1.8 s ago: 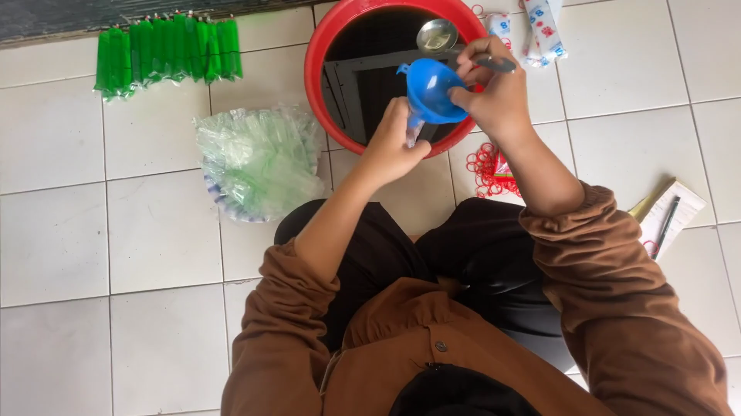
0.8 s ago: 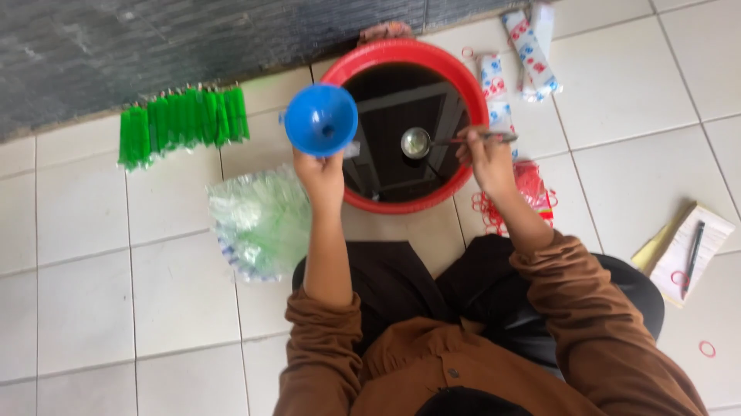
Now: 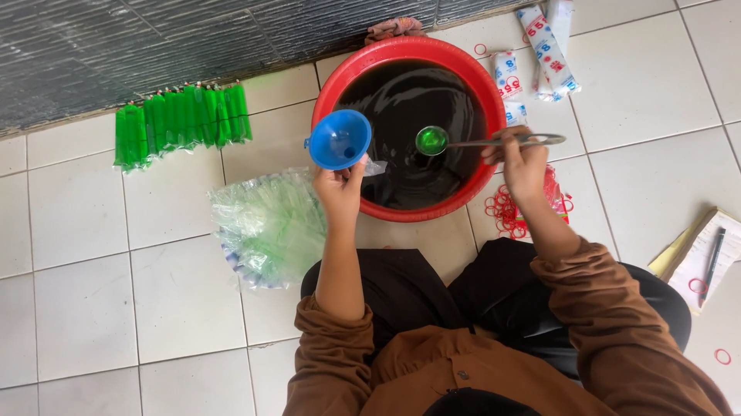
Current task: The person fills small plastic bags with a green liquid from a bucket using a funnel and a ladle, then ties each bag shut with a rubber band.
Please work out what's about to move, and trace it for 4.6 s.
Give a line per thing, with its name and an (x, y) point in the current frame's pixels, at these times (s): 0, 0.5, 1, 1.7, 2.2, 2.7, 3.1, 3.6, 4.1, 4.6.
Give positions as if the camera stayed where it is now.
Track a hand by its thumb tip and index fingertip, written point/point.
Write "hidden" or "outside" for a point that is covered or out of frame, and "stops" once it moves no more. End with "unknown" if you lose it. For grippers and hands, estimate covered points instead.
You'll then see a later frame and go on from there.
blue plastic funnel: (340, 140) (376, 141) (383, 131) (374, 138) (365, 149) (370, 150) (383, 142) (389, 141) (381, 147) (377, 148)
metal ladle: (484, 142) (532, 63) (466, 120) (480, 152) (479, 161) (498, 147) (538, 63) (475, 130) (451, 185) (481, 145)
small narrow plastic bag: (373, 168) (381, 175) (390, 169) (394, 174) (385, 186) (386, 187) (395, 185) (395, 181) (395, 187) (391, 188)
left hand: (363, 154)/(353, 162) (386, 162)/(375, 150) (388, 151)/(383, 150) (381, 144)/(375, 136) (373, 160)/(363, 151) (379, 160)/(366, 151) (392, 157)/(385, 153) (396, 158)/(389, 149) (387, 157)/(380, 147) (385, 159)/(376, 154)
right hand: (509, 132)/(495, 137) (576, 36)/(555, 54) (481, 100)/(467, 113) (531, 182)/(504, 179) (497, 156)/(488, 158) (526, 134)/(510, 141) (603, 13)/(575, 40) (497, 114)/(483, 125) (493, 218)/(475, 222) (502, 140)/(493, 143)

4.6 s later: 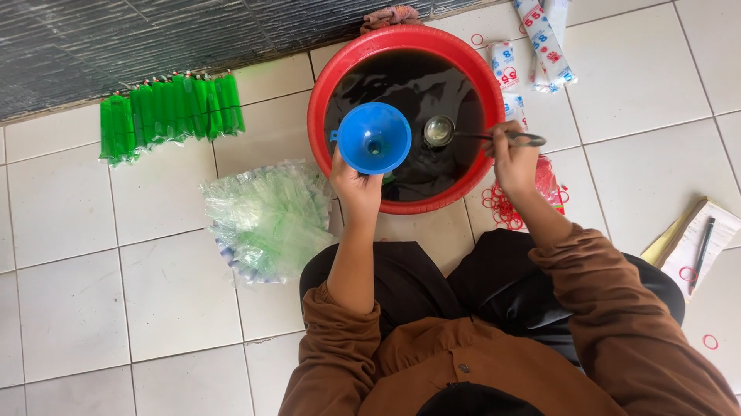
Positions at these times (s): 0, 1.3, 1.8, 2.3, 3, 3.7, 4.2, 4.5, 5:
metal ladle: (477, 135) (528, 76) (459, 164) (473, 166) (464, 151) (522, 103) (521, 94) (483, 130) (451, 180)
right hand: (499, 129)/(490, 133) (580, 36)/(561, 63) (476, 179)/(469, 189) (504, 190)/(500, 203) (476, 146)/(470, 147) (555, 81)/(544, 95) (564, 61)/(551, 87) (511, 117)/(498, 126) (473, 206)/(457, 202)

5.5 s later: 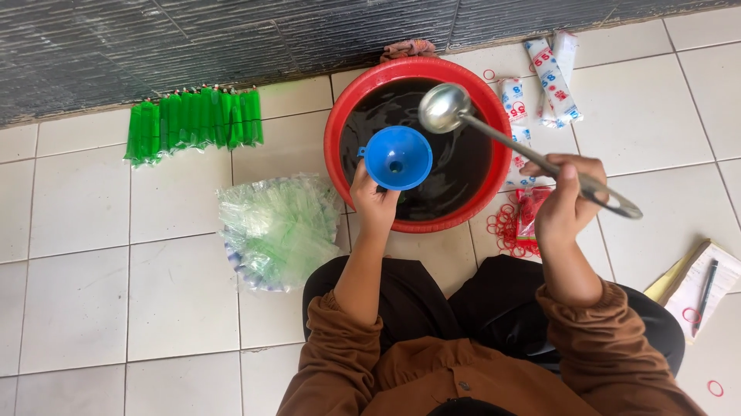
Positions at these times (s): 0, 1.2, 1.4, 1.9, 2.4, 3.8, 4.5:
blue plastic funnel: (398, 158) (394, 162) (394, 164) (402, 166) (405, 162) (380, 154) (374, 148)
metal ladle: (515, 147) (497, 158) (531, 122) (524, 137) (482, 171) (468, 184) (443, 234)
left hand: (401, 166)/(396, 163) (399, 171)/(393, 169) (399, 173)/(391, 169) (404, 173)/(399, 172) (405, 170)/(402, 169) (391, 168)/(384, 163) (385, 165)/(378, 158)
right hand: (575, 168)/(552, 161) (516, 151)/(507, 153) (565, 106)/(554, 117) (562, 115)/(548, 128) (508, 163)/(497, 171) (479, 208)/(470, 201) (450, 264)/(444, 260)

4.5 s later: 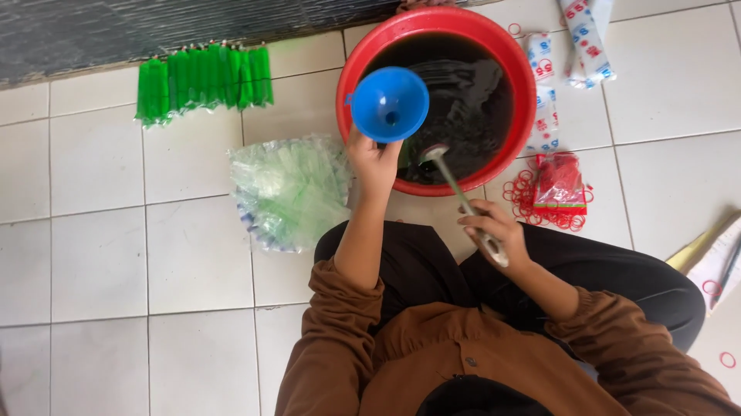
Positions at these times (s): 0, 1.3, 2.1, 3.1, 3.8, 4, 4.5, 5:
blue plastic funnel: (389, 104) (379, 93) (487, 108) (329, 162) (276, 202) stops
metal ladle: (459, 194) (335, 204) stops
small narrow plastic bag: hidden hidden (489, 167) (516, 164) (484, 179) (489, 184) (512, 197) (558, 204)
left hand: (400, 123)/(393, 115) (398, 114)/(389, 113) (503, 140)/(497, 134) (333, 182)/(325, 172) (296, 225)/(257, 211) (296, 237)/(246, 218) (516, 212)/(519, 179) (552, 199)/(553, 201)
right hand: (463, 228)/(457, 224) (385, 223)/(387, 202) (492, 139)/(500, 137) (532, 151)/(536, 153) (504, 167)/(509, 167) (510, 166)/(514, 166) (518, 193)/(523, 188) (574, 164)/(578, 154)

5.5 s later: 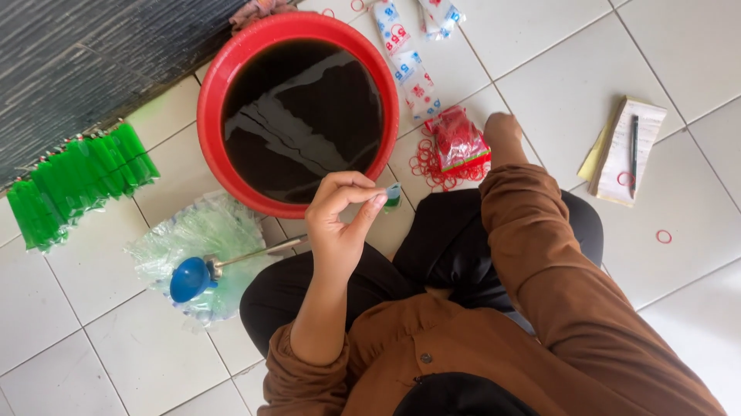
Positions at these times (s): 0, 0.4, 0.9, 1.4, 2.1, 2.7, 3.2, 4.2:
small narrow plastic bag: (391, 198) (365, 184) (365, 228) (367, 242) (364, 246) (361, 253) (365, 225) (364, 181)
red rubber band: hidden hidden (372, 185) (359, 228) (361, 221) (363, 232) hidden hidden
left hand: (385, 194)/(386, 192) (359, 188)/(361, 185) (361, 219)/(363, 216) (361, 241)/(360, 239) (359, 245)/(359, 243) (359, 246)/(360, 243) (361, 225)/(362, 221) (382, 176)/(377, 165)
right hand: (494, 130)/(494, 132) (491, 125)/(496, 125) (372, 190)/(372, 176) (358, 233)/(359, 221) (367, 207)/(359, 213) (398, 206)/(370, 221) (371, 222)/(373, 214) (330, 140)/(331, 138)

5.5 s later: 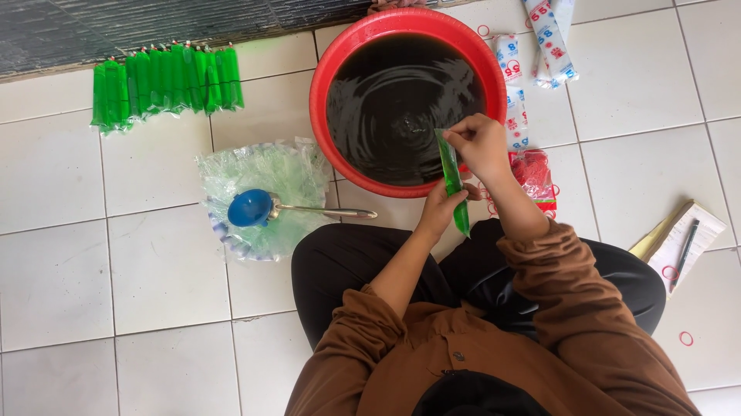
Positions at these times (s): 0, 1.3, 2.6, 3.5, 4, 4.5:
small narrow plastic bag: (453, 183) (456, 214) (395, 178) (578, 254) (587, 262) (362, 201)
left hand: (468, 191)/(472, 173) (477, 203)/(474, 187) (414, 172)/(411, 166) (516, 240)/(498, 237) (486, 185)/(476, 180) (453, 156)/(439, 155)
right hand: (446, 135)/(448, 133) (480, 177)/(480, 167) (473, 129)/(475, 110) (420, 201)/(425, 192) (415, 237)/(413, 236) (459, 163)/(459, 173)

